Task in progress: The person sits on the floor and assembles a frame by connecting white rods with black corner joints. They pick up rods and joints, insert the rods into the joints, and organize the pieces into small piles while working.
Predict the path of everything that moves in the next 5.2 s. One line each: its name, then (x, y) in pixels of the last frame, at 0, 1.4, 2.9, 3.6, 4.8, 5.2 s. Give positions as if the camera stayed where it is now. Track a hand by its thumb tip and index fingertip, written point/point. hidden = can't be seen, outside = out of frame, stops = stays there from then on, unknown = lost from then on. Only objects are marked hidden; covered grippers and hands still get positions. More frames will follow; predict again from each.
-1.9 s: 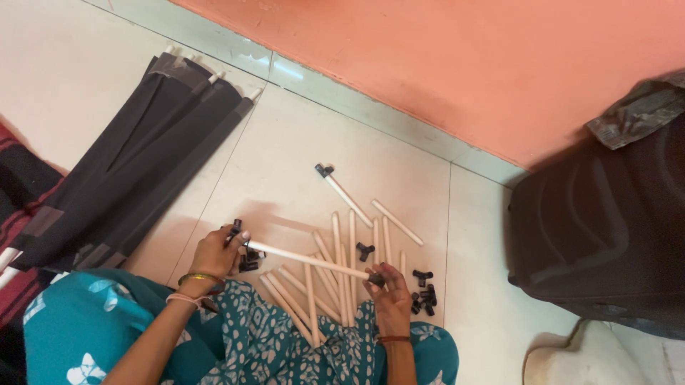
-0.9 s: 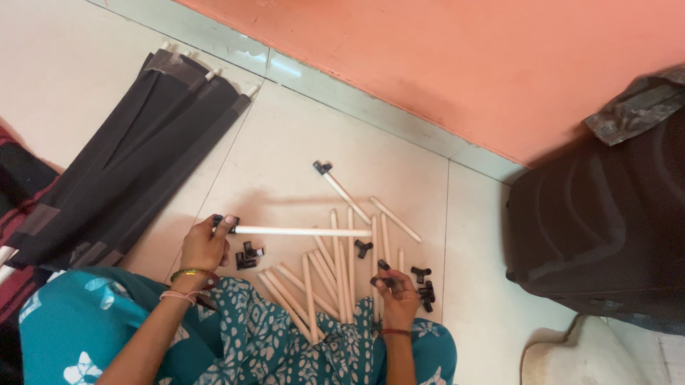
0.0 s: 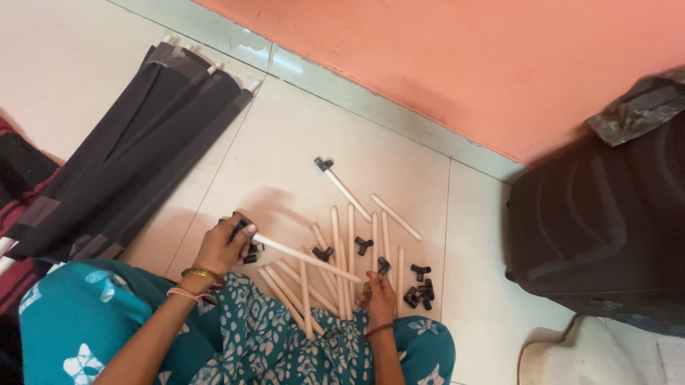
long white rod: (308, 259) (299, 270) (334, 252) (307, 250) stops
black corner joint: (247, 232) (239, 250) (233, 242) (238, 240) hidden hidden
short white rod: (348, 195) (348, 195) (348, 195) (342, 188) (275, 268) (276, 282)
black corner joint: (323, 164) (323, 164) (323, 164) (325, 164) (259, 223) (246, 214)
left hand: (255, 226)/(253, 233) (243, 223)/(235, 258) (244, 241)/(230, 239) (252, 242)/(240, 242) (260, 230)/(270, 225) (245, 213)/(258, 209)
right hand: (376, 272)/(366, 270) (342, 289)/(341, 281) (346, 288)/(350, 274) (337, 209)/(337, 198) (284, 285)/(265, 287) (285, 299)/(263, 300)

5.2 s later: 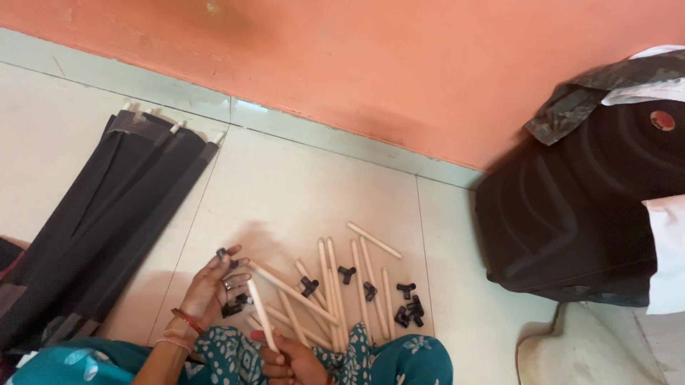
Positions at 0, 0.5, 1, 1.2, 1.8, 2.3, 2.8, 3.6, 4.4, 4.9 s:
black corner joint: (309, 286) (309, 286) (309, 286) (305, 276) (312, 263) (348, 265) (349, 264) hidden hidden hidden
short white rod: (263, 317) (287, 298) (291, 308) (291, 308) (291, 308) (291, 308) (291, 308) hidden hidden hidden
black corner joint: (227, 257) (223, 260) (220, 260) (226, 268) (227, 274) (225, 272) hidden hidden hidden hidden
left hand: (227, 256)/(239, 250) (222, 250)/(230, 246) (231, 256)/(233, 259) (227, 254)/(236, 262) (225, 255)/(233, 256) (240, 276)/(230, 262) (225, 283)/(230, 268) (227, 276)/(218, 260) (230, 280)/(225, 257) (251, 279)/(254, 265)
right hand: (278, 333)/(257, 338) (303, 323)/(302, 306) (307, 319)/(308, 297) (312, 292)/(311, 270) (312, 270)/(315, 259) (351, 272)/(353, 257) (353, 268)/(351, 256) (224, 289)/(227, 268) (361, 296)/(359, 280) (366, 292)/(364, 280)

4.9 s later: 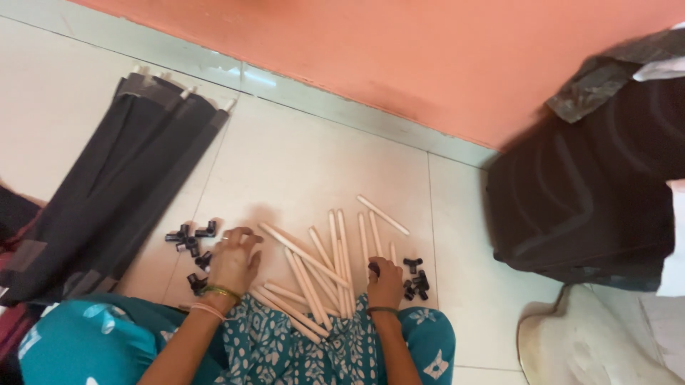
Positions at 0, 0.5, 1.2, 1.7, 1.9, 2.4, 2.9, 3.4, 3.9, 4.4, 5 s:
black corner joint: (375, 267) (272, 264) hidden hidden hidden hidden hidden hidden hidden hidden hidden
handful of black corner joints: (416, 284) (416, 284) (412, 273) (409, 266) (409, 263) (406, 258) (404, 258) (285, 273) (231, 243) hidden hidden
black corner joint: hidden hidden hidden hidden hidden hidden (432, 285) (432, 285) (432, 285) (420, 271) (295, 258)
left hand: (258, 254)/(261, 240) (279, 273)/(277, 255) (209, 255)/(208, 235) (212, 249)/(212, 237) (214, 251)/(211, 238) (220, 250)/(213, 238) (274, 254)/(273, 245) (285, 257)/(287, 254) (243, 246)/(236, 228) (217, 254)/(219, 234) (226, 255)/(221, 228)
right hand: (371, 272)/(369, 261) (281, 264)/(287, 254) (398, 285)/(424, 256) (394, 279)/(417, 261) (406, 272)/(417, 263) (400, 265)/(407, 253) (395, 262)/(402, 250) (286, 280)/(291, 255) (393, 254)/(404, 235) (413, 277)/(414, 272) (288, 263)/(293, 251)

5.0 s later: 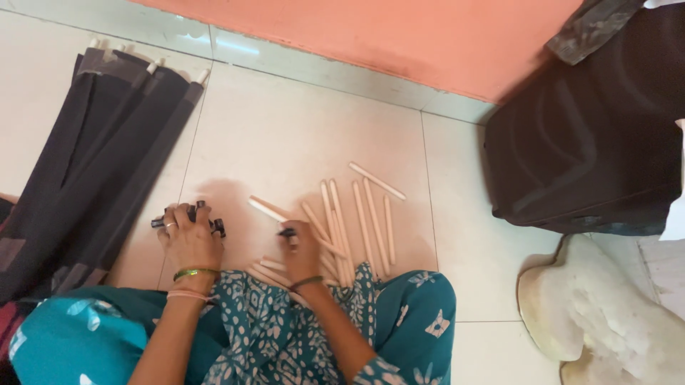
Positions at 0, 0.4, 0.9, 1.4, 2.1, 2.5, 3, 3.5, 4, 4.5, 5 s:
long white rod: (287, 220) (287, 220) (287, 220) (299, 226) (259, 221) (266, 235) (270, 236) (258, 229) (256, 229) (259, 233) (249, 228)
black corner joint: (287, 234) (228, 229) (229, 236) (232, 233) stops
long white rod: (333, 233) (333, 233) (333, 233) (333, 233) (333, 233) (338, 230) (327, 221) (265, 225) (263, 225) (266, 230) (255, 225)
long white rod: (342, 230) (342, 230) (342, 230) (342, 230) (342, 230) (342, 230) (342, 230) (342, 230) (348, 224) (288, 216) (262, 223)
left hand: (215, 235)/(207, 207) (219, 236)/(210, 211) (219, 234)/(210, 211) (245, 235)/(245, 215) (272, 239)/(269, 228) (274, 244)/(271, 235) (277, 246)/(276, 236) (271, 237)/(272, 229) (268, 234)/(270, 224) (272, 237)/(273, 230) (267, 233)/(269, 229)
right hand: (280, 239)/(284, 227) (224, 234)/(235, 211) (231, 246)/(231, 210) (316, 245)/(312, 227) (283, 269)/(284, 247) (334, 252)/(346, 233) (329, 243)/(335, 236) (291, 244)/(292, 235) (350, 251)/(356, 238) (306, 242)/(306, 231) (302, 247)/(304, 232)

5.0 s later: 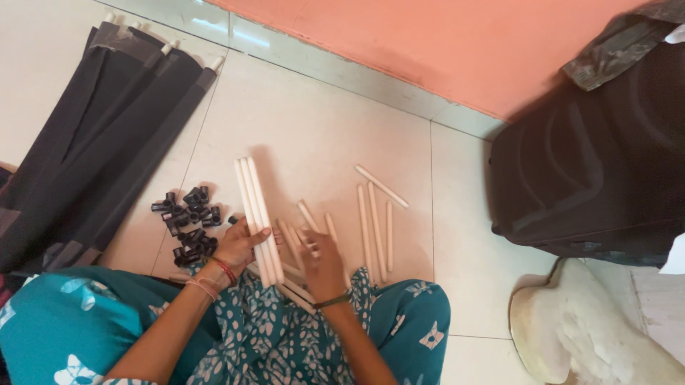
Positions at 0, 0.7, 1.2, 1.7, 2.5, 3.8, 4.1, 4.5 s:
long white rod: (366, 232) (369, 221) (366, 226) (338, 211) hidden hidden hidden hidden
long white rod: (378, 230) (378, 230) (371, 231) (338, 221) hidden hidden hidden hidden
bundle of white rods: hidden hidden hidden hidden (260, 222) (253, 219) (273, 220) (295, 221)
left hand: (268, 229)/(270, 225) (268, 231)/(268, 226) (267, 231)/(267, 225) (270, 234)/(272, 225) (267, 231)/(266, 222) (269, 228)/(274, 229) (281, 242)/(283, 225) (286, 258)/(279, 205)
right hand: (303, 247)/(305, 232) (369, 247)/(376, 239) (365, 251)/(379, 240) (335, 244)/(339, 238) (272, 242)/(270, 230) (268, 247)/(282, 229) (268, 235)/(273, 228) (279, 222)/(277, 219)

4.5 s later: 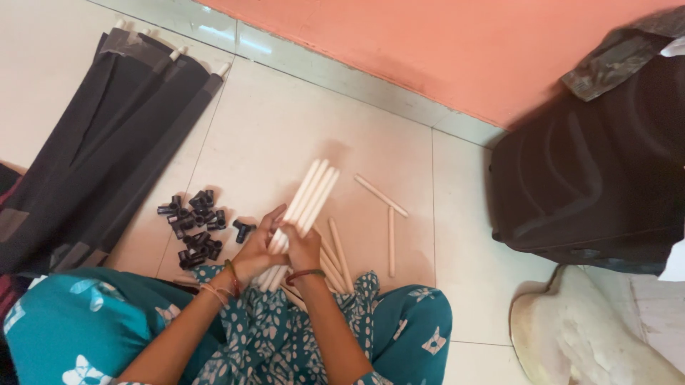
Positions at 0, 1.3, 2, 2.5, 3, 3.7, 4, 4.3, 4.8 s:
bundle of white rods: (299, 221) (328, 208) (383, 195) (432, 228) (429, 227) stops
left hand: (289, 258)/(282, 205) (254, 213)/(283, 218) (269, 220)/(284, 227) (267, 229)/(274, 233) (271, 235)/(274, 236) stops
right hand: (283, 223)/(281, 219) (291, 203)/(302, 206) (357, 217)/(360, 217) (421, 249)/(438, 245) (423, 250)/(439, 244) (419, 244)/(428, 244) (429, 238)/(437, 242) (429, 243)/(436, 243) (418, 233)/(431, 229)

